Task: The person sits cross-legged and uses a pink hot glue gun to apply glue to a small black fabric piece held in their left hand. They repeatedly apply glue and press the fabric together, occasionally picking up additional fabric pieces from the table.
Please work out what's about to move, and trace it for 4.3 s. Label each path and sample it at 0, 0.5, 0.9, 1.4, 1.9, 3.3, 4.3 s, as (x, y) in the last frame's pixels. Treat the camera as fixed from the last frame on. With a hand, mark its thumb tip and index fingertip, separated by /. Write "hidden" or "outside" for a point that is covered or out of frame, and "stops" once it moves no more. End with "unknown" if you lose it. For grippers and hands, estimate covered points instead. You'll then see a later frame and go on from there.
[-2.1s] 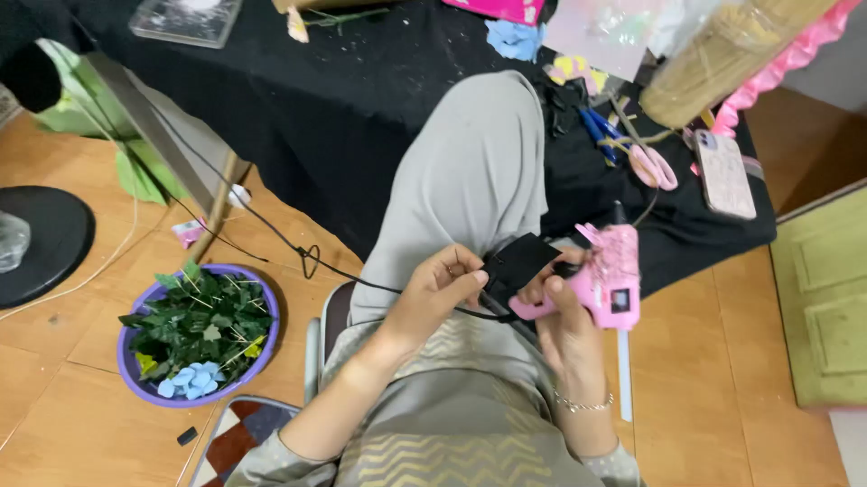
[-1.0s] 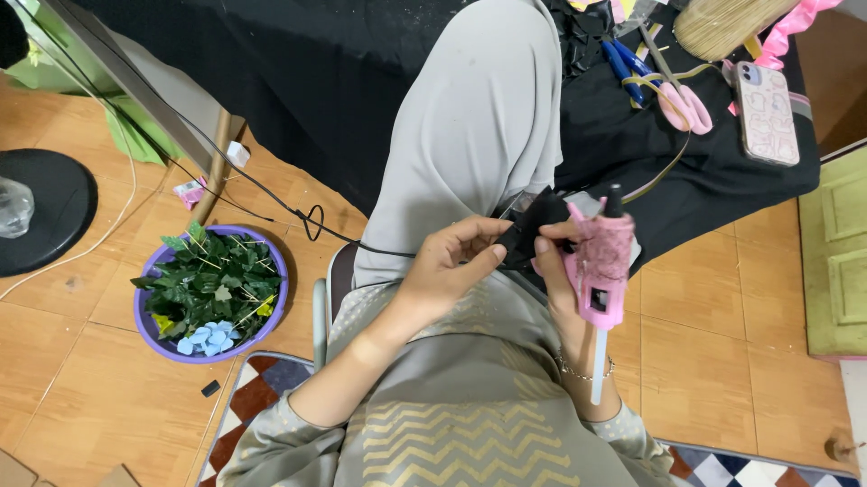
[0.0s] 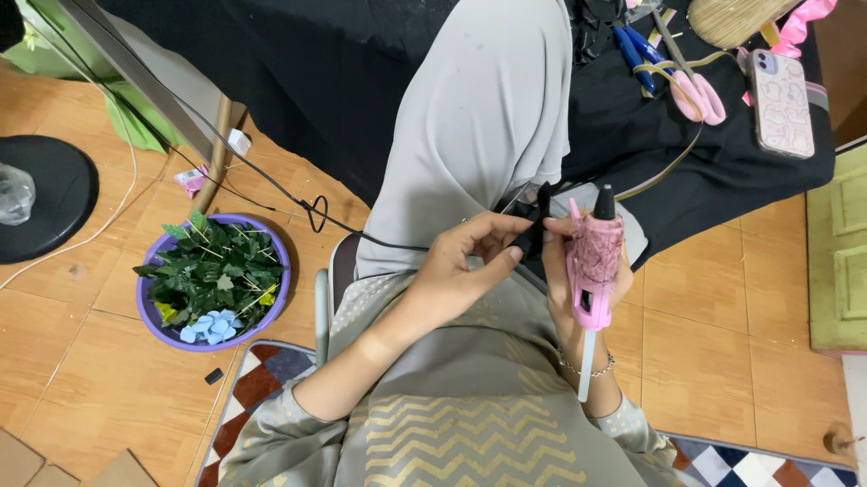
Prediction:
pink hot glue gun: (595, 261) (585, 267) (576, 267) (610, 245) (613, 233) (598, 261) (608, 256)
small black fabric piece: (536, 223) (535, 230) (531, 229) (533, 241) (537, 245) (534, 251) (530, 251)
left hand: (516, 251)/(530, 225) (518, 255)/(533, 226) (518, 257)/(533, 226) (513, 255)/(529, 230) (517, 265)/(536, 242) (523, 264)/(537, 245) (514, 246)/(519, 246)
right hand: (548, 224)/(552, 219) (550, 227)/(547, 228) (546, 227)/(541, 228) (556, 240)/(549, 229) (545, 239)/(564, 231) (545, 246)/(543, 238) (543, 253)/(544, 236)

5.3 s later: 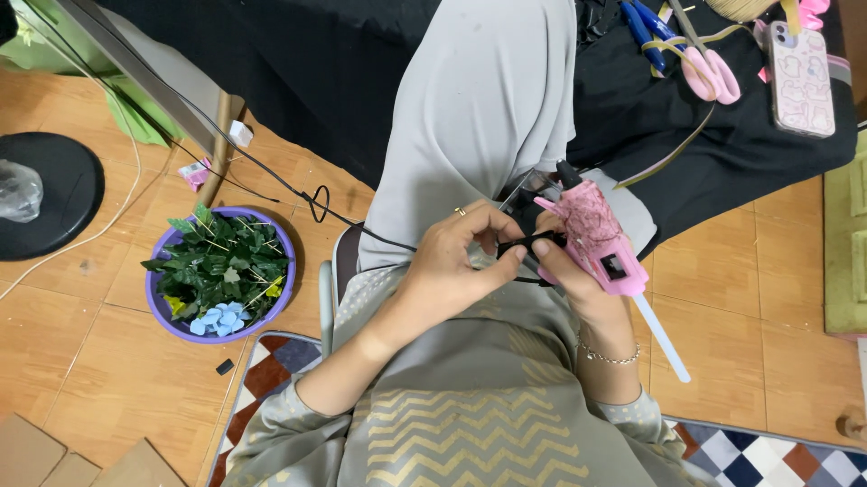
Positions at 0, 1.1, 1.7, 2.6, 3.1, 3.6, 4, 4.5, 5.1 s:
pink hot glue gun: (593, 235) (592, 236) (595, 229) (596, 227) (599, 224) (605, 221) (602, 219) (615, 220) (620, 221)
small black fabric piece: (528, 243) (524, 245) (520, 235) (521, 230) (525, 226) (531, 219) (530, 218) (538, 219) (540, 218)
left hand: (519, 251)/(520, 237) (517, 246)/(520, 243) (504, 225)/(508, 221) (482, 261)/(486, 239) (469, 232)/(471, 247) (333, 153)/(342, 154) (301, 168)/(312, 176) (392, 231)/(400, 235) (404, 189)/(402, 209)
right hand: (532, 238)/(537, 236) (527, 246)/(532, 239) (534, 236)/(537, 236) (535, 227)/(539, 234) (539, 230)/(544, 232) (545, 224)/(547, 224) (541, 224)/(542, 224) (550, 223)/(555, 223) (555, 223)/(555, 224)

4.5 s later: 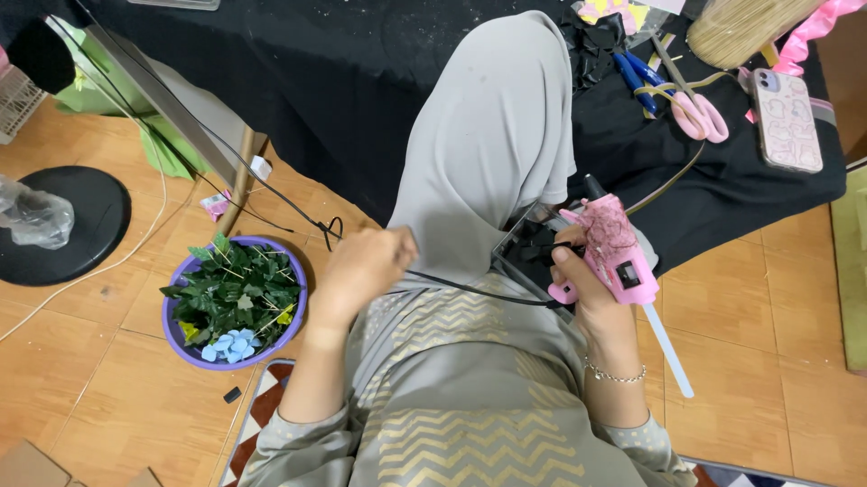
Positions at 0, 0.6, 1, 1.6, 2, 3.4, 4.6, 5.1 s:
pink hot glue gun: (611, 246) (615, 247) (618, 248) (627, 245) (630, 230) (583, 253) (580, 255) (592, 253)
small black fabric piece: (539, 245) (541, 244) (544, 245) (553, 249) (562, 234) (516, 255) (516, 251) (524, 243)
left hand: (403, 257)/(411, 261) (415, 217)/(413, 235) (455, 236)/(450, 244) (488, 260)/(490, 274) (299, 357)/(144, 480) (522, 258)/(518, 255) (515, 256)/(515, 241) (442, 210)/(456, 213)
right hand: (551, 249)/(555, 249) (555, 249)/(556, 250) (560, 249)/(562, 243) (575, 243)/(597, 210) (582, 235)/(607, 198) (535, 255)/(538, 246) (530, 259)/(534, 254) (540, 258)/(543, 259)

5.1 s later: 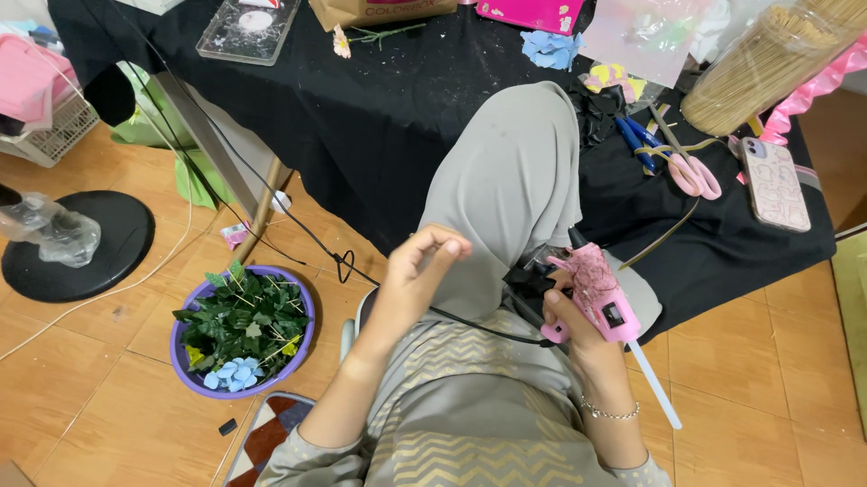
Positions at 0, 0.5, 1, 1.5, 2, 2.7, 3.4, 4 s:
pink hot glue gun: (595, 292) (609, 289) (616, 288) (620, 286) (625, 286) (750, 282) (791, 284) (842, 299)
small black fabric piece: (531, 280) (542, 278) (547, 274) (552, 271) (556, 270) hidden hidden hidden
left hand: (459, 244)/(472, 247) (434, 232)/(441, 273) (444, 237)/(456, 257) (471, 258)/(470, 256) (558, 294)/(551, 287) (640, 79)/(641, 51) (667, 113)/(630, 125) (542, 319)/(560, 301)
right hand: (545, 294)/(548, 296) (559, 287)/(570, 283) (567, 286)/(579, 282) (572, 286)/(582, 283) (573, 285)/(576, 283) (711, 295)/(713, 264) (773, 290)/(756, 263) (830, 319)/(814, 290)

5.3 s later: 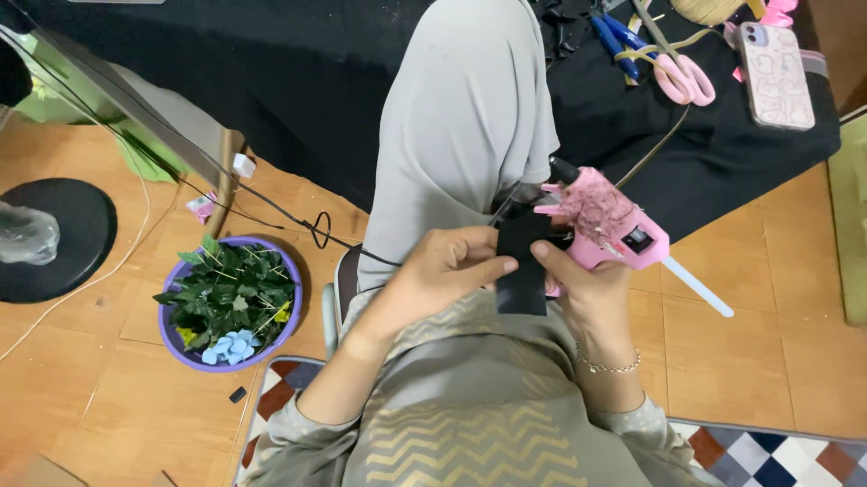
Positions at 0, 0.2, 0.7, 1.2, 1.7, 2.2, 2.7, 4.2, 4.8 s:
pink hot glue gun: (608, 223) (613, 217) (573, 230) (553, 234) (553, 230) (558, 224) (546, 238) (586, 224) (582, 222)
small black fabric piece: (522, 265) (515, 254) (457, 204) (460, 210) (462, 210) (462, 215) (453, 204) (503, 279) (496, 279)
left hand: (502, 267)/(510, 260) (494, 256)/(509, 243) (451, 211)/(461, 189) (456, 213)/(467, 194) (456, 216)/(466, 195) (453, 216)/(464, 197) (440, 210)/(455, 190) (497, 264)/(497, 254) (491, 253)/(506, 252)
right hand: (536, 239)/(545, 264) (551, 233)/(562, 219) (535, 253)/(536, 241) (531, 260)/(523, 252) (527, 259)/(523, 251) (538, 251)/(534, 240) (527, 258)/(518, 243) (534, 238)/(542, 235) (543, 239)/(538, 230)

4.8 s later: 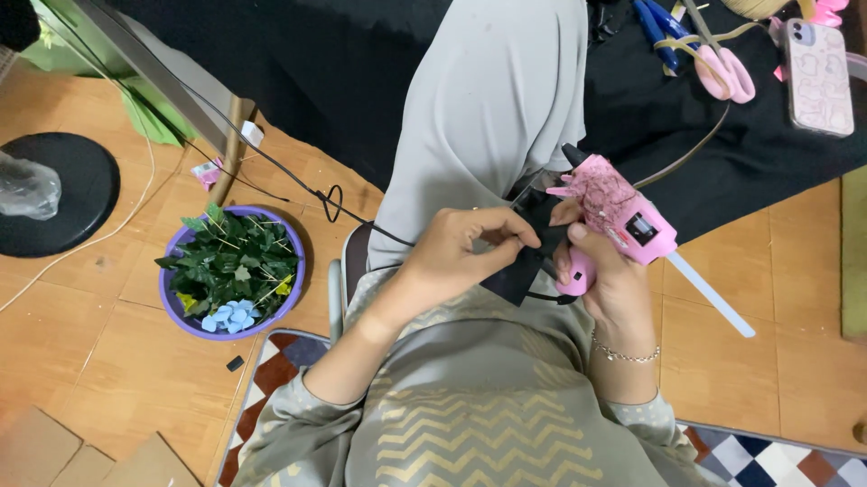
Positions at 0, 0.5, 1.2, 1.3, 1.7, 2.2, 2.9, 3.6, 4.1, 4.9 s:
pink hot glue gun: (612, 215) (602, 217) (595, 223) (593, 223) (608, 228) (600, 234) (595, 234) (626, 208) (636, 218) (623, 257)
small black fabric piece: (519, 268) (519, 265) (518, 267) (516, 266) (516, 268) (515, 274) (522, 266) (539, 223) (565, 210) (560, 205)
left hand: (518, 241)/(534, 240) (519, 235)/(539, 230) (525, 245)/(532, 239) (523, 241)/(530, 242) (522, 241)/(532, 245) (525, 243)/(536, 246) (533, 252)/(533, 236) (508, 211)/(510, 200) (540, 234)/(541, 226) (535, 228)/(537, 207)
right hand: (570, 230)/(565, 221) (550, 233)/(557, 245) (535, 237)/(545, 253) (535, 238)/(545, 250) (542, 244)/(547, 233) (541, 251)/(544, 241) (536, 236)/(545, 218) (575, 228)/(580, 216) (586, 216)/(584, 214) (574, 214)/(599, 215)

